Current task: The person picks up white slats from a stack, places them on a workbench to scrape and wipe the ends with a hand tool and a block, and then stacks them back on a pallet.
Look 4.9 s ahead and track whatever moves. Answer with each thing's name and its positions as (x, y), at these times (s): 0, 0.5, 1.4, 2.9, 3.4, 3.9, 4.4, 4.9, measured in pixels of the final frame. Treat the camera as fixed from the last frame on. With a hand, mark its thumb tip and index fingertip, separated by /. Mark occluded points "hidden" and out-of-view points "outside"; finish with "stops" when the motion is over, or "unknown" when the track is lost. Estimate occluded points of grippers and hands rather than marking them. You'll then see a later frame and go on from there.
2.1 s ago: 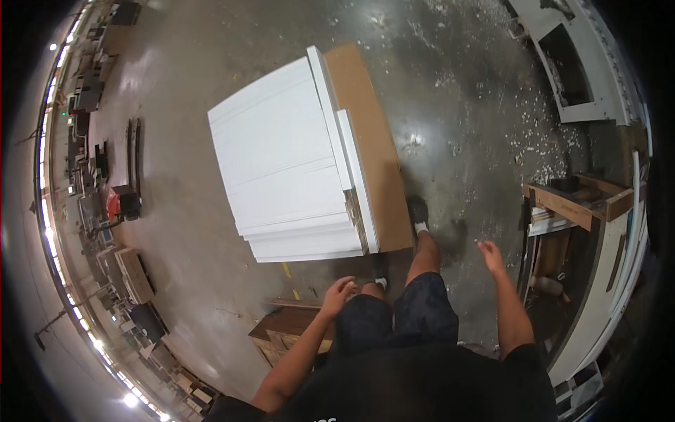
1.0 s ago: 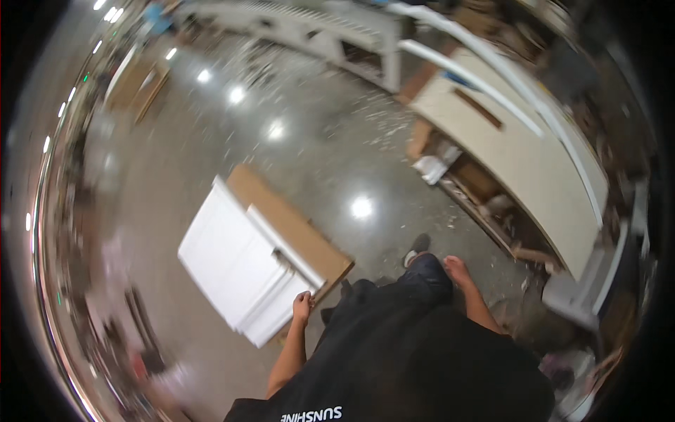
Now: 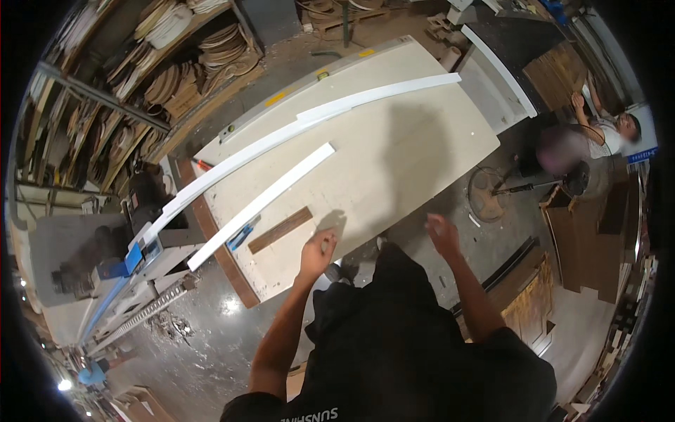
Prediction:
white slat: (380, 93) (379, 93) (281, 197) (316, 240) hidden hidden hidden hidden
white slat: (262, 200) (262, 200) (262, 200) (258, 205) (296, 243) (300, 249) (306, 246) (309, 243)
white slat: (253, 151) (253, 151) (253, 151) (253, 151) (253, 151) (253, 151) (257, 154) (273, 170)
left hand: (334, 239)/(333, 232) (337, 262)/(331, 254) (234, 240)/(244, 237) (253, 221)/(243, 207) (295, 256)/(284, 241) (298, 251)/(288, 237) (242, 173)/(236, 159) (260, 180)/(253, 164)
right hand: (428, 227)/(431, 218) (376, 107)/(370, 86) (328, 181)/(315, 165) (324, 248)/(314, 234) (338, 236)/(322, 217) (340, 237)/(337, 215) stops

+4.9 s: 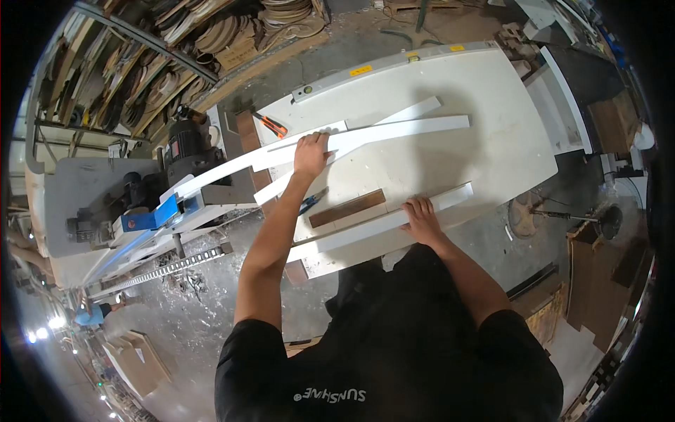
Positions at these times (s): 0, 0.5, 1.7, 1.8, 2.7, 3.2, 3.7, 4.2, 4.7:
white slat: (361, 136) (362, 143) (377, 222) (376, 225) hidden hidden hidden hidden hidden
bundle of white slats: hidden hidden (384, 221) (381, 226) (371, 231) (376, 226) (374, 223) (382, 222) (377, 225)
left hand: (332, 153)/(327, 135) (332, 170)/(323, 152) (341, 244)/(331, 227) (341, 246)/(332, 228) (313, 244)/(294, 231) (266, 254)/(268, 258) (263, 250)/(266, 258) (289, 275)/(268, 252) (289, 258)/(285, 242)
right hand: (402, 227)/(405, 207) (398, 229)/(400, 208) (427, 203)/(417, 193) (427, 213)/(419, 202) (451, 206)/(454, 176) (457, 192)/(467, 183) (451, 192)/(461, 184) (451, 199)/(461, 166) (461, 196)/(455, 185)

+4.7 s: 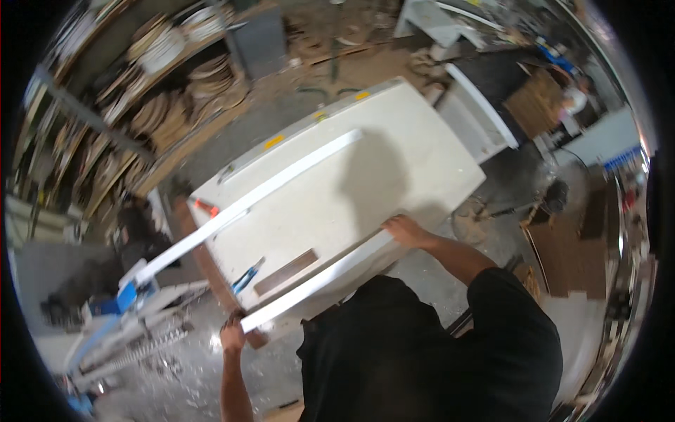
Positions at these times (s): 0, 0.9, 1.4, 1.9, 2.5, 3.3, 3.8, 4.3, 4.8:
white slat: (276, 181) (300, 173) (280, 186) (274, 197) (337, 258) (335, 273) hidden hidden hidden
white slat: (179, 250) (179, 250) (238, 205) (265, 207) (386, 250) hidden hidden hidden hidden
left hand: (248, 328)/(240, 314) (297, 189)/(284, 173) (221, 224)/(217, 209) (246, 223)/(237, 209) (285, 292)/(271, 278) (279, 317)/(267, 303) (285, 313)/(274, 303) (289, 313)/(275, 299) (231, 332)/(219, 338)
right hand: (391, 234)/(383, 226) (403, 269)/(409, 246) (442, 304)/(448, 298) (428, 267)/(432, 258) (366, 240)/(356, 226) (379, 248)/(366, 240) (378, 248)/(370, 238) (381, 251)/(371, 236) (405, 222)/(407, 217)

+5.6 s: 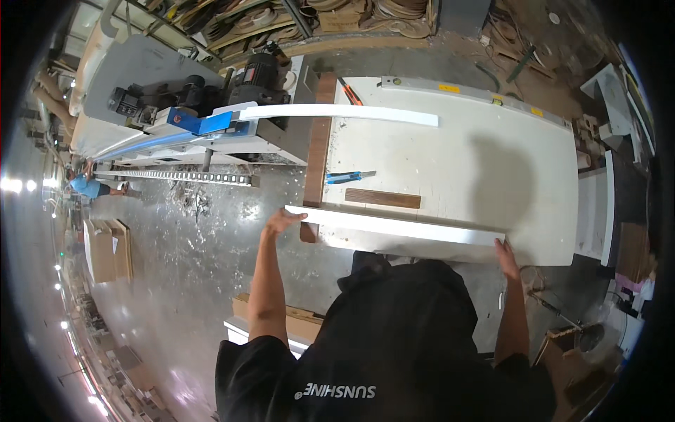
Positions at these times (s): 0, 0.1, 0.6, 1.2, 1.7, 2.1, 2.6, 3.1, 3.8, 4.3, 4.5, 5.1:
white slat: (340, 111) (340, 111) (340, 111) (412, 115) (394, 159) (394, 159) (394, 159) (397, 158) (405, 179) hidden hidden hidden
white slat: hidden hidden (265, 105) (265, 105) (265, 105) (309, 110) (416, 143) (428, 159) (455, 195) (458, 237) (449, 235) hidden
left hand: (308, 217)/(300, 213) (309, 215)/(302, 211) (319, 175)/(297, 163) (414, 129)/(411, 110) (364, 143)/(358, 124) (297, 118)/(297, 103) (427, 158)/(432, 140) (379, 165)/(377, 139) (375, 188)/(375, 168) (357, 232)/(353, 203) (344, 229)/(341, 207) (347, 232)/(346, 206)
right hand: (497, 240)/(497, 237) (499, 240)/(499, 237) (504, 255)/(507, 249) (489, 321)/(489, 318) (448, 332)/(450, 334) (465, 320)/(463, 317) (435, 325)/(434, 324) (426, 335)/(425, 334) (492, 250)/(512, 229) (455, 243)/(458, 224) (457, 246)/(459, 228) (462, 244)/(468, 224)

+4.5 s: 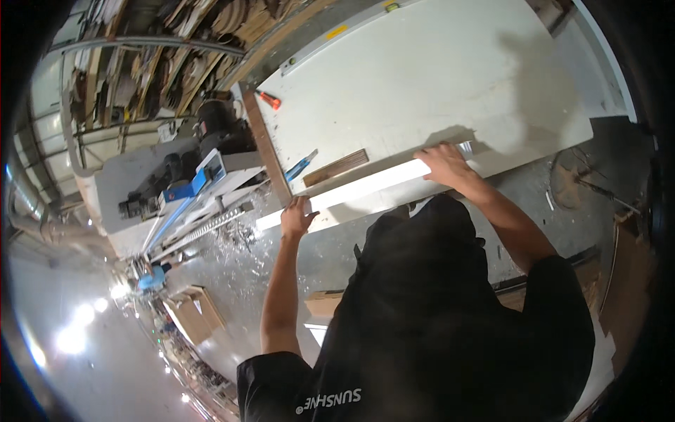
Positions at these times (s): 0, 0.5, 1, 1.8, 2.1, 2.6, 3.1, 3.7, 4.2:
bundle of white slats: (364, 189) (358, 188) (367, 181) (371, 178) (367, 183) (380, 180) (313, 96) (343, 196) (357, 196)
left hand: (318, 213)/(305, 196) (322, 214)/(309, 194) (269, 215)/(280, 216) (276, 211)/(287, 204) (266, 218)/(276, 207) (274, 232)/(282, 210) (289, 203)/(279, 138) (273, 226)/(286, 215) (312, 187)/(305, 180)
right hand: (426, 177)/(418, 158) (428, 173)/(421, 150) (473, 137)/(478, 134) (425, 171)/(423, 165) (393, 174)/(390, 166) (409, 164)/(405, 145) (312, 163)/(316, 76) (343, 218)/(315, 184) (349, 218)/(327, 185)

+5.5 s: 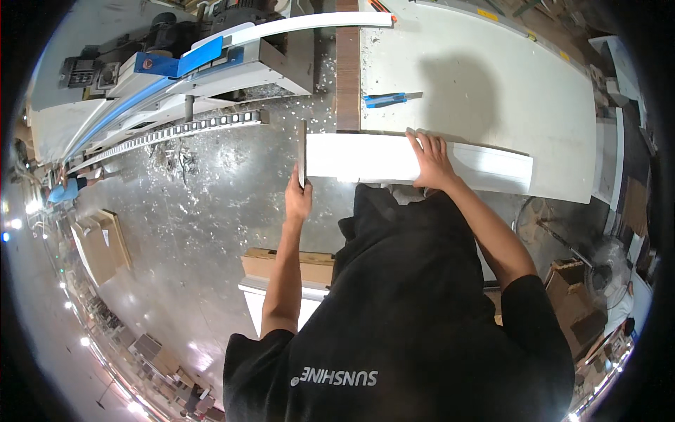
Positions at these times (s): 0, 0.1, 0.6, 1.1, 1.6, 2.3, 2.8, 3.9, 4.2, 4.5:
brown wooden block: (303, 154) (303, 154) (299, 151) (298, 150) (295, 151) (295, 150) (298, 152) (322, 151) (322, 160) (323, 160)
left hand: (307, 184)/(295, 163) (306, 183)/(296, 162) (303, 183)/(294, 163) (304, 181)/(294, 160) (304, 177)/(295, 159) (301, 180)/(298, 164) (303, 182)/(297, 169) (319, 168)/(318, 159) (317, 163)/(317, 158) (318, 154)/(318, 146)
right hand: (417, 182)/(409, 132) (418, 182)/(410, 132) (407, 180)/(409, 131) (415, 180)/(417, 132) (537, 165)/(535, 160) (534, 165)/(530, 158) (407, 176)/(425, 131) (359, 174)/(361, 128) stops

